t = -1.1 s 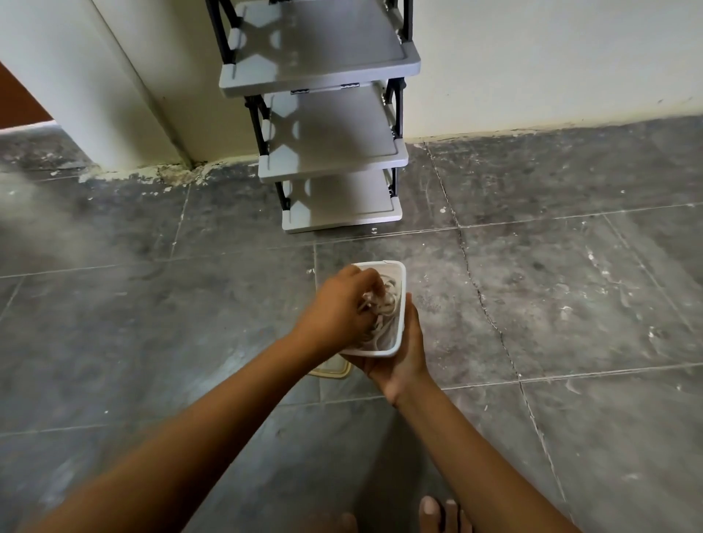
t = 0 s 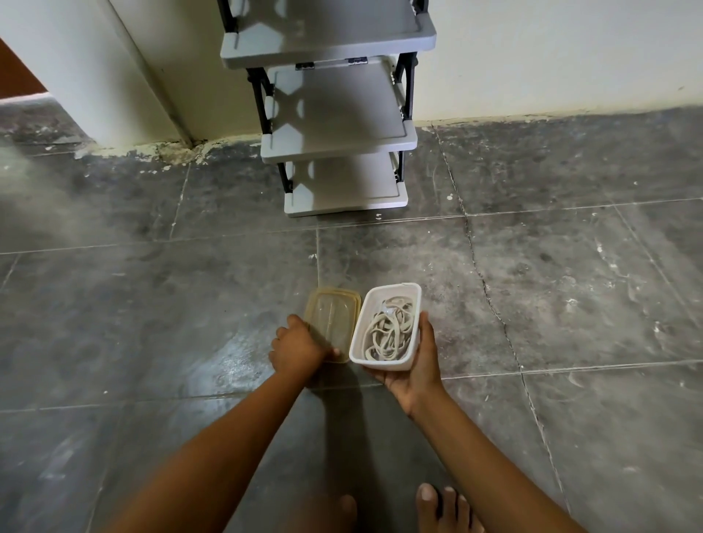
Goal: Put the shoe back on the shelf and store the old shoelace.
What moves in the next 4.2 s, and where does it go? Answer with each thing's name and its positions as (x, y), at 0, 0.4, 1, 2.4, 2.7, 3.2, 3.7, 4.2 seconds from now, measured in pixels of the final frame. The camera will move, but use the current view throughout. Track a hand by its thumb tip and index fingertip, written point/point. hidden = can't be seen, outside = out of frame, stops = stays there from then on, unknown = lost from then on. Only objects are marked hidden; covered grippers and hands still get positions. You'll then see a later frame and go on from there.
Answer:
white plastic container: (387, 325) (387, 328) (401, 324) (393, 303) (397, 306) (381, 304) (356, 106) outside
translucent yellow-rimmed lid: (332, 323) (377, 290) (397, 303) (393, 301) (396, 304) (381, 303) (353, 93) outside
old white shoelace: (389, 329) (390, 328) (400, 318) (392, 306) (397, 305) (381, 304) (354, 113) outside
left hand: (340, 349)/(302, 330) (365, 308)/(372, 293) (397, 338)/(413, 296) (368, 319)/(372, 305) (368, 314)/(372, 302) (359, 251)/(366, 273) (310, 141)/(315, 145) outside
right hand: (418, 313)/(383, 315) (416, 312)/(382, 313) (426, 302)/(386, 304) (433, 285)/(395, 295) (436, 260)/(394, 278) (409, 249)/(382, 281) (425, 53)/(381, 91) (383, 82)/(403, 20)

